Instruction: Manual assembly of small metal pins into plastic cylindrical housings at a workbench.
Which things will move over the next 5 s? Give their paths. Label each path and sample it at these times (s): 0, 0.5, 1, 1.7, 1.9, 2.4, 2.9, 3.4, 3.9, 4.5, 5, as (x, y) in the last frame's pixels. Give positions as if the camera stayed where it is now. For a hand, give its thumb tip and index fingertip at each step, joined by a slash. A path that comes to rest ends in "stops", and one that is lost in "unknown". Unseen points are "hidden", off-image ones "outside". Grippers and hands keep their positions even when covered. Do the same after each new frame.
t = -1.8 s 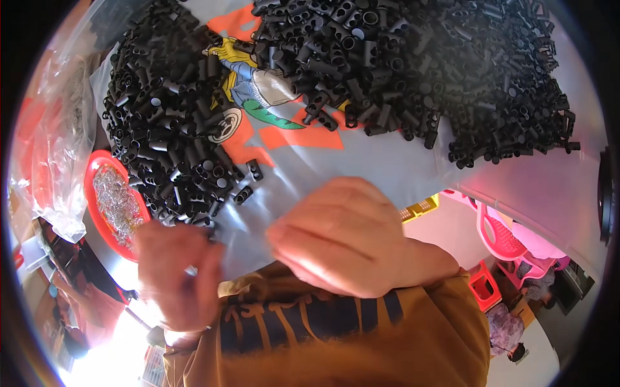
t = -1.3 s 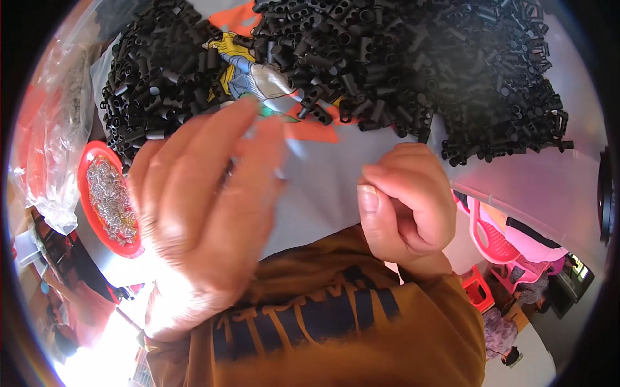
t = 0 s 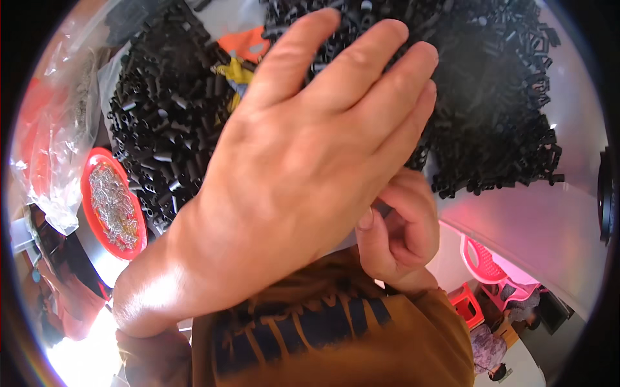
left hand: (365, 117)/(405, 77) (314, 79)/(353, 39) (308, 158)/(348, 99) (264, 207)/(294, 157) (215, 152)/(243, 103) outside outside outside outside outside (221, 209)/(232, 183)
right hand: (353, 208)/(364, 188) (349, 210)/(358, 191) (351, 221)/(360, 205) (353, 218)/(358, 206) (354, 218)/(360, 205) (353, 221)/(359, 206) (349, 229)/(357, 216) (348, 227)/(355, 214) (350, 227)/(357, 213) (351, 222)/(353, 209) (346, 249)/(359, 231)

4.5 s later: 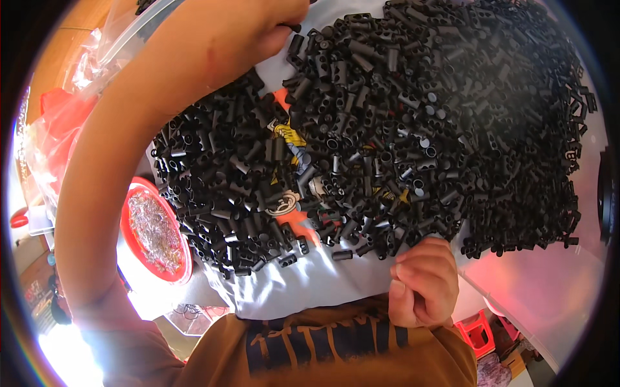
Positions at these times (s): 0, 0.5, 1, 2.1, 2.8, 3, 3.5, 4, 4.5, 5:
black plastic cylindrical housing: hidden hidden hidden (232, 318) (230, 309) (229, 307) (229, 307) (224, 309) (215, 308) (223, 311)
left hand: (287, 33)/(281, 26) (286, 275)/(301, 260) (294, 307)/(287, 307) (248, 317)/(209, 315) (186, 260)/(179, 253) (184, 249)/(176, 240) (177, 249)/(169, 247) (170, 247)/(165, 239) (166, 237)/(164, 224) (160, 242)/(157, 235)
right hand: (390, 275)/(395, 269) (384, 301)/(399, 293) (303, 322)/(285, 298) (238, 308)/(225, 295) (234, 307)/(224, 298) (237, 307)/(222, 294) (234, 314)/(222, 296) (228, 314)/(219, 297) (220, 306)/(210, 301) (226, 304)/(216, 300)

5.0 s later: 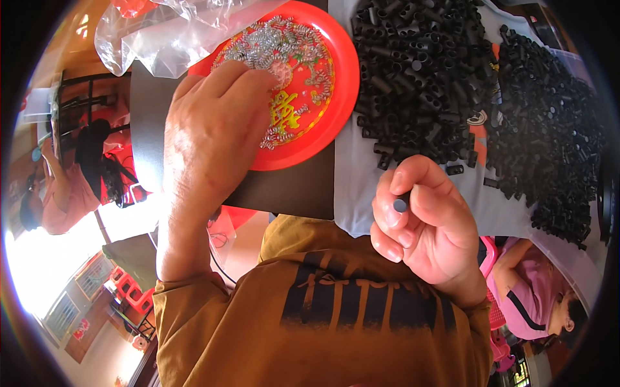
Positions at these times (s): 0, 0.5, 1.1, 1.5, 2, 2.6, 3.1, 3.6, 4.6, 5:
black plastic cylindrical housing: (401, 204) (403, 217) (397, 222) (378, 197) (359, 172) (333, 141) (320, 149) (319, 144) (307, 147) (315, 129)
small metal spring: hidden hidden hidden hidden (286, 128) (290, 138) (286, 149) (283, 139) (271, 145) (277, 128)
left hand: (263, 99)/(272, 84) (289, 75)/(299, 58) (283, 77)/(282, 68) (271, 88)/(268, 75) (264, 123)/(277, 105) (275, 147)/(276, 124) (276, 162)/(271, 139) (275, 152)/(267, 131) (247, 140)/(251, 144) (271, 138)/(274, 116)
right hand: (417, 193)/(398, 185) (409, 222)/(405, 199) (398, 231)/(412, 212) (382, 209)/(391, 196) (354, 192)/(340, 179) (316, 159)/(306, 134) (302, 160)/(297, 141) (299, 150)/(296, 137) (288, 152)/(287, 139) (288, 135)/(292, 126)

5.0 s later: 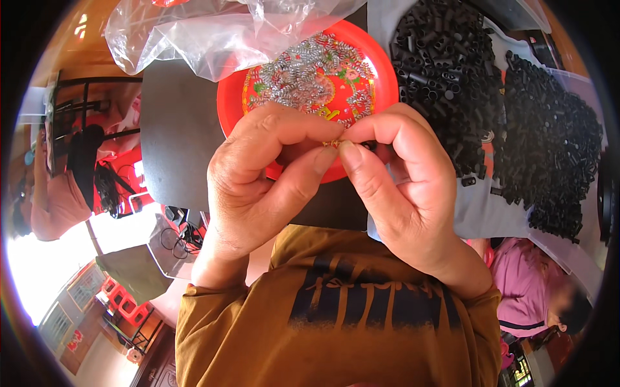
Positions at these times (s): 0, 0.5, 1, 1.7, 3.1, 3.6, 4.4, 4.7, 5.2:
black plastic cylindrical housing: (369, 146) (367, 153) (365, 161) (359, 171) (440, 178) (430, 163) (406, 177) (399, 182) (395, 186)
small black plastic plunger: hidden hidden hidden hidden hidden (400, 158) (376, 167) (390, 176) (388, 178)
small metal spring: (331, 143) (357, 187) (348, 181) (336, 171) hidden hidden (406, 177) (399, 182) hidden
left hand: (321, 153)/(329, 131) (346, 189)/(344, 174) (323, 176)/(340, 163) (324, 175)/(324, 157) (415, 211)/(409, 198) (387, 163)/(392, 147) (369, 180)/(373, 126) (382, 189)/(392, 155) (379, 186)/(389, 158)
right hand: (344, 151)/(346, 142) (379, 153)/(355, 130) (356, 177)/(340, 132) (347, 189)/(359, 163) (446, 201)/(409, 168) (436, 179)/(402, 149) (391, 191)/(405, 168) (390, 199)/(411, 180) (387, 199)/(405, 183)

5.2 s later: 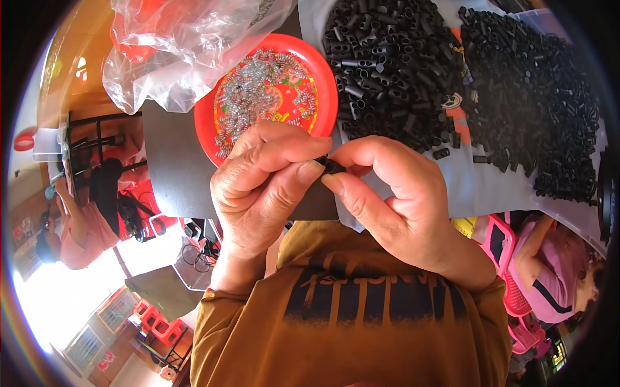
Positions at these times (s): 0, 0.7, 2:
black plastic cylindrical housing: (333, 167) (339, 205) (338, 192)
small black plastic plunger: (322, 161) (337, 200) (336, 182)
left hand: (316, 170)/(317, 143) (328, 208)/(340, 189) (337, 214)/(343, 155)
right hand: (334, 182)/(343, 163) (346, 220)/(328, 214) (350, 213)/(335, 199)

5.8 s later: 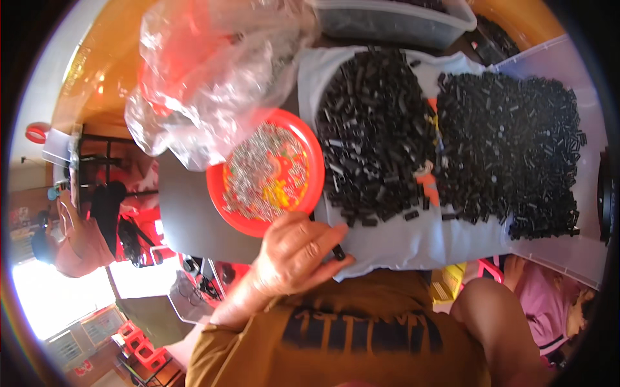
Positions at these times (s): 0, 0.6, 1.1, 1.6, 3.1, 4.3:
black plastic cylindrical housing: (338, 253) (368, 19) hidden hidden hidden hidden
small black plastic plunger: (336, 248) (368, 14) hidden hidden hidden hidden
left hand: (342, 255)/(343, 228) (372, 48)/(379, 12) (475, 84)/(465, 67) (425, 202)/(441, 181) (375, 368)/(375, 362) (331, 322)/(329, 316)

